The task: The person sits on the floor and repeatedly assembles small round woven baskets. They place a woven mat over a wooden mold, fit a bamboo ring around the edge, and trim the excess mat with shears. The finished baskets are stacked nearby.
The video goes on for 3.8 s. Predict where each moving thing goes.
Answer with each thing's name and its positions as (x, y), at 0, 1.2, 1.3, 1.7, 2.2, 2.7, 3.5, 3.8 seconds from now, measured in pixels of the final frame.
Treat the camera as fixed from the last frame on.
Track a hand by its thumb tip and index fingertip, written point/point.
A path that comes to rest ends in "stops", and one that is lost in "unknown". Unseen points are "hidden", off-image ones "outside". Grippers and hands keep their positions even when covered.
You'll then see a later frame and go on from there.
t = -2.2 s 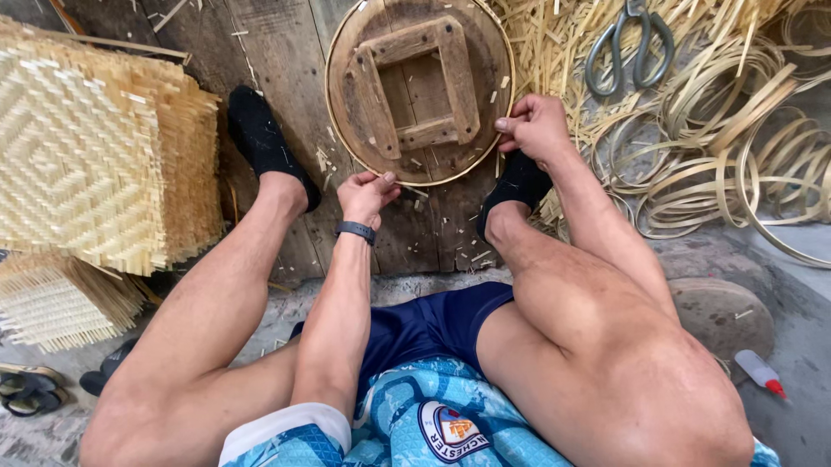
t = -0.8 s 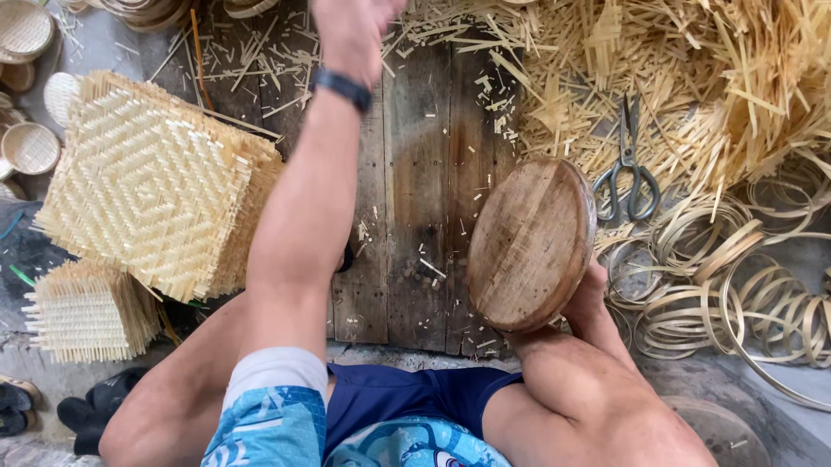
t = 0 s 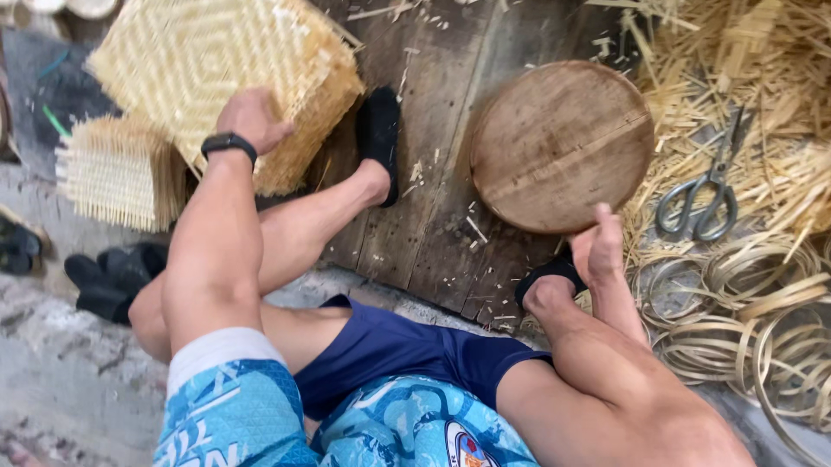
woven bamboo mat: (214, 67) (383, 80) (404, 81) (558, 141) (545, 147) (547, 140) (558, 139) (551, 131)
right hand: (599, 207)/(586, 190) (608, 213)/(613, 208) (638, 201)/(630, 191) (614, 187)/(622, 179) (610, 182)/(615, 181) (522, 190)/(539, 147) (540, 198)/(563, 155) (739, 308)/(783, 314)

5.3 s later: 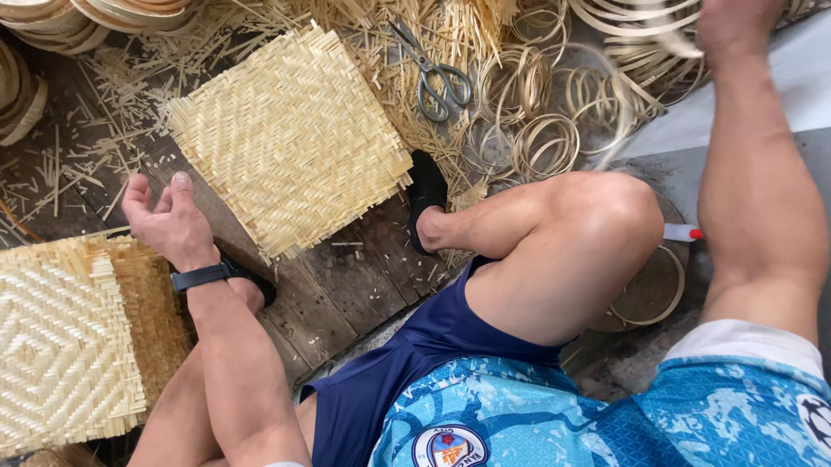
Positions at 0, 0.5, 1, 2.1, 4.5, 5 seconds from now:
woven bamboo mat: (288, 140) (288, 140) (288, 140) (288, 140) (307, 123) (327, 123)
bamboo ring: hidden (396, 80) (317, 117) (328, 136) (324, 132) (339, 132)
left hand: (179, 173)/(141, 171) (229, 102)/(263, 84) (174, 152)/(199, 154) (255, 172)/(247, 170) unknown

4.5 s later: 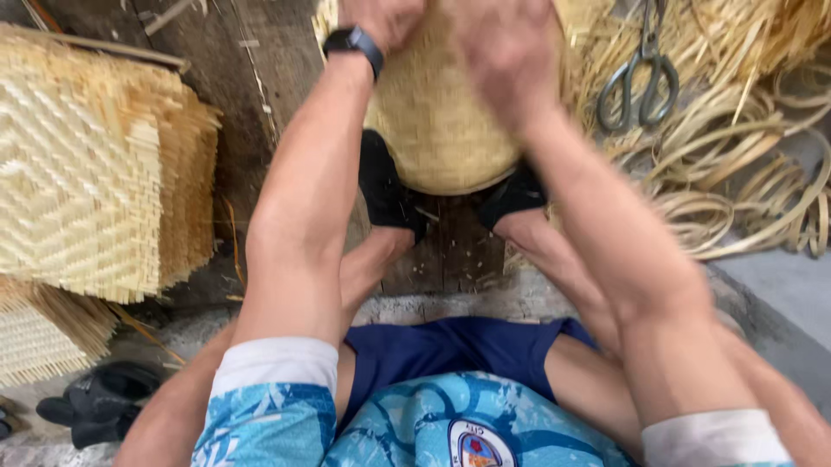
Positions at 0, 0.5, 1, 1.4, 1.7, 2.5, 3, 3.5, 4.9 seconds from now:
round wooden mold: hidden hidden hidden hidden hidden hidden (471, 100) (470, 120) (450, 126)
woven bamboo mat: (444, 97) (459, 87) (464, 74) (463, 87) (454, 87) (484, 45) (472, 95) (471, 117) (451, 124)
bamboo ring: (444, 88) (459, 89) (463, 76) (463, 87) (453, 91) (484, 35) (471, 100) (471, 120) (451, 127)
metal shears: (643, 65) (643, 65) (643, 65) (643, 65) (643, 65) (643, 65) (643, 65) (643, 65) (595, 90)
right hand: (468, 44)/(459, 30) outside outside/(553, 15) (605, 3)/(605, 17) (718, 75)/(741, 74) (671, 46)/(613, 36) (577, 74)/(593, 50) (490, 124)/(497, 69) (590, 124)/(617, 88)

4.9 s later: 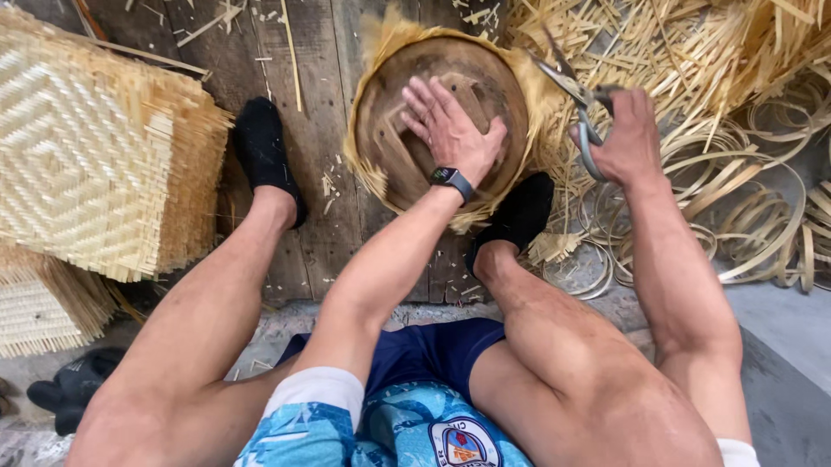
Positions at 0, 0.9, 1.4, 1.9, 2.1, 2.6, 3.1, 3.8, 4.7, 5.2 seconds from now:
round wooden mold: (441, 123) (444, 119) (440, 117) (445, 118) (435, 120) (438, 123) (442, 127) (438, 132) (445, 146) hidden
woven bamboo mat: (441, 121) (449, 114) (441, 117) (446, 118) (435, 120) (439, 123) (443, 127) (439, 132) (442, 146) hidden
bamboo ring: (441, 123) (444, 119) (441, 117) (446, 118) (435, 120) (439, 123) (443, 127) (439, 132) (442, 146) hidden
metal shears: (582, 104) (537, 84) (548, 89) (568, 99) (539, 100) (518, 75) (524, 74) (542, 95) (540, 112) (541, 150)
left hand: (498, 123)/(428, 76) (475, 168)/(478, 90) (451, 181)/(492, 123) (486, 141)/(447, 97) (490, 141)/(442, 103) (478, 171)/(455, 107) (462, 193)/(465, 125) (475, 157)/(432, 102) (438, 105)/(409, 75) unknown
right hand: (575, 132)/(600, 101) (559, 100)/(581, 93) (567, 102)/(586, 103) (566, 119)/(607, 94) (544, 127)/(578, 97) (547, 92)/(567, 75) (548, 97)/(566, 80) (555, 115)/(590, 107) (546, 138)/(582, 112) (507, 164)/(533, 141)

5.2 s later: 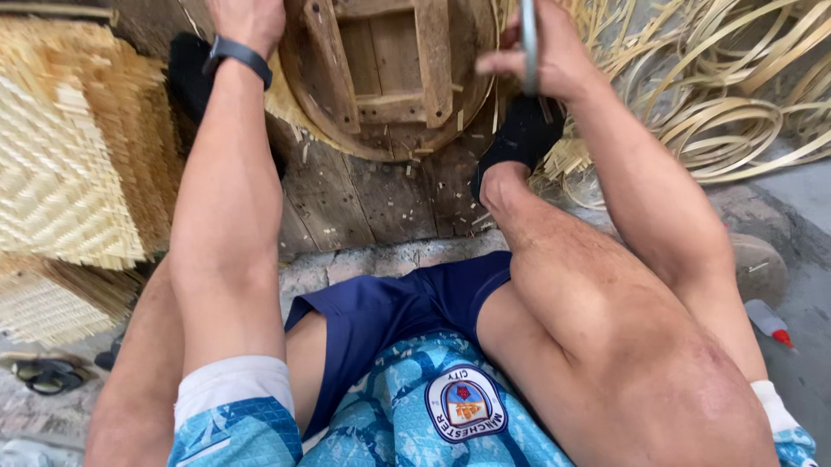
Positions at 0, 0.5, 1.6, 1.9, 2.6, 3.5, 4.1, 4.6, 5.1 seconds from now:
round wooden mold: hidden hidden (374, 37) (370, 40) (372, 35) (390, 35) (396, 51) (400, 49) (391, 51)
woven bamboo mat: hidden hidden (368, 38) (367, 37) (372, 35) (390, 35) (396, 51) (400, 49) (391, 51)
bamboo ring: hidden hidden (374, 37) (370, 40) (372, 35) (390, 35) (396, 51) (400, 49) (391, 51)
metal shears: (528, 39) (488, 38) outside outside outside outside outside outside outside
right hand: (487, 69)/(518, 27) (469, 55)/(511, 39) outside outside outside outside outside unknown

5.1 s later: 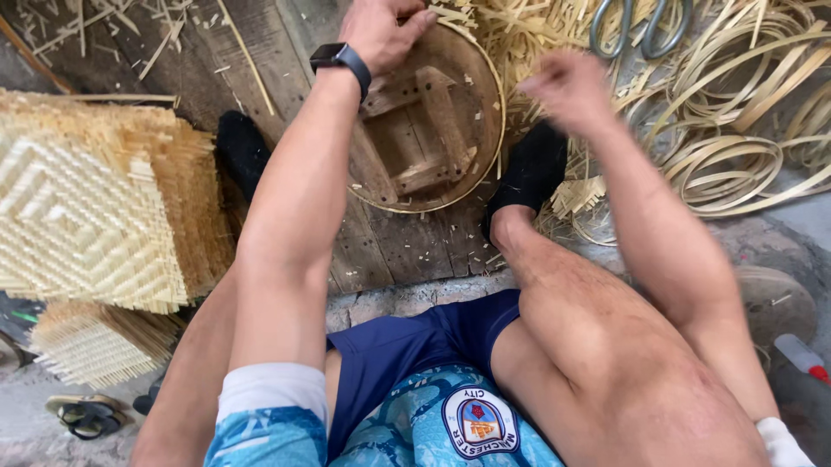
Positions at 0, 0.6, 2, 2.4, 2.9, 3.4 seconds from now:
round wooden mold: (413, 117) (414, 110) (412, 101) (412, 100) (501, 74) (521, 132)
woven bamboo mat: (413, 117) (414, 110) (413, 99) (412, 99) (406, 0) hidden
bamboo ring: (413, 117) (414, 110) (413, 99) (412, 99) (406, 0) hidden
left hand: (430, 11)/(419, 3) (391, 0)/(382, 6) (377, 172)/(388, 181) (367, 155)/(361, 158) (324, 81)/(315, 21) unknown
right hand: (539, 83)/(555, 63) (498, 103)/(507, 104) (507, 99)/(514, 98) (486, 99)/(500, 68) (545, 104)/(525, 63) (591, 132)/(547, 102)

